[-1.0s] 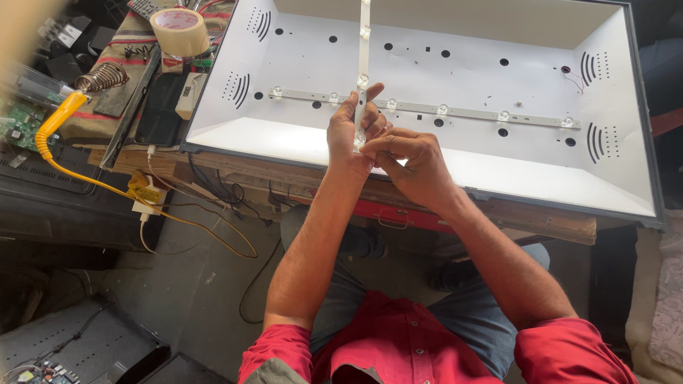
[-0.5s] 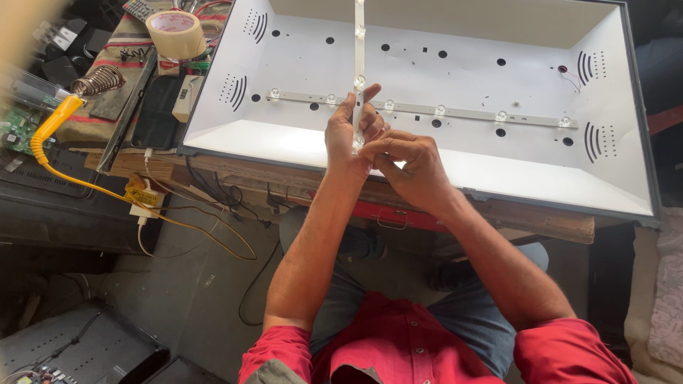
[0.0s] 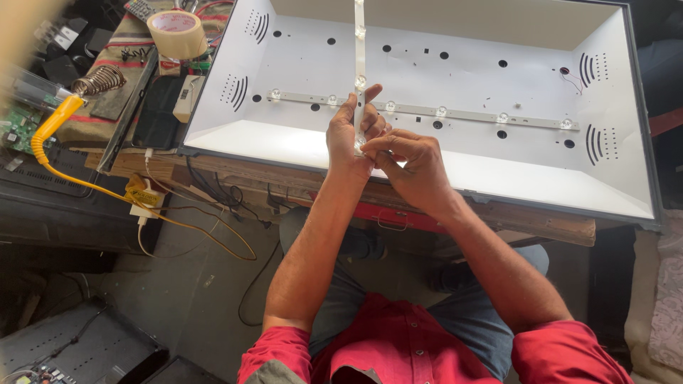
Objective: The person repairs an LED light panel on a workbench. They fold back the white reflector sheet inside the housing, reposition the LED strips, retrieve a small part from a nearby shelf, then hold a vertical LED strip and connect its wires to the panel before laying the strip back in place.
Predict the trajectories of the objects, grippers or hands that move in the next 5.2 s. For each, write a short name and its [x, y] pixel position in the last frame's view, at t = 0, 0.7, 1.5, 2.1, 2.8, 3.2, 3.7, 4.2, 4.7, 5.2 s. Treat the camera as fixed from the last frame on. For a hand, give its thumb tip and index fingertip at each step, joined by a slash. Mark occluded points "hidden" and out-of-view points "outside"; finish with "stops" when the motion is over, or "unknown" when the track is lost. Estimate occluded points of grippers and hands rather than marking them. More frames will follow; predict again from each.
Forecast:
white LED strip: [360, 66] [359, 67] [356, 63] [329, 62] [280, 62] [278, 61] [263, 61] [300, 69] [336, 62] [348, 69]
left hand: [348, 97]/[377, 90] [349, 94]/[378, 86] [348, 93]/[376, 83] [327, 94]/[358, 80] [314, 107]/[333, 83] [314, 113]/[335, 84] [321, 104]/[334, 85] [379, 93]/[378, 80] [402, 132]/[401, 108] [398, 118]/[388, 117]
right hand: [376, 153]/[365, 147] [375, 157]/[364, 152] [388, 158]/[385, 151] [396, 150]/[395, 149] [385, 159]/[381, 151] [381, 161]/[379, 153] [392, 148]/[389, 146] [451, 80]/[449, 79] [495, 64]/[495, 63] [568, 81]/[568, 80]

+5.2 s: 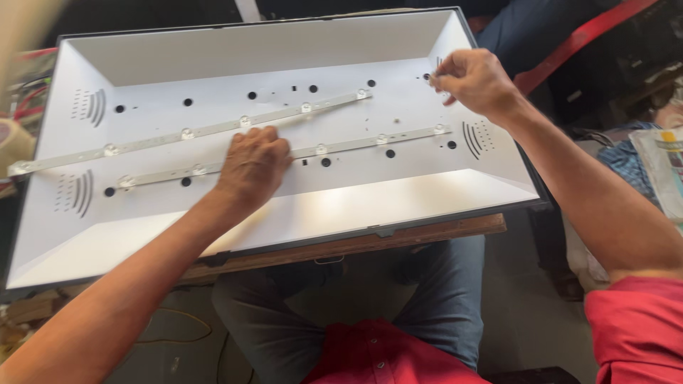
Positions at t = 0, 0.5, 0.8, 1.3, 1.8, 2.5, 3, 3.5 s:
white LED strip: [293, 155] [274, 160] [257, 179] [234, 178] [229, 176] [230, 182] [232, 182] [234, 168]
left hand: [289, 160]/[278, 161] [261, 160]/[253, 160] [256, 159]/[253, 156] [370, 129]/[371, 112] [372, 138]/[365, 132] [373, 141]/[366, 136] [375, 140]/[368, 136] [370, 131]/[375, 121]
right hand: [435, 78]/[436, 75] [427, 118]/[427, 116] [405, 112]/[405, 110] [390, 87]/[387, 88] [397, 117]/[392, 112] [426, 115]/[427, 120] [513, 96]/[520, 88] [406, 112]/[401, 110]

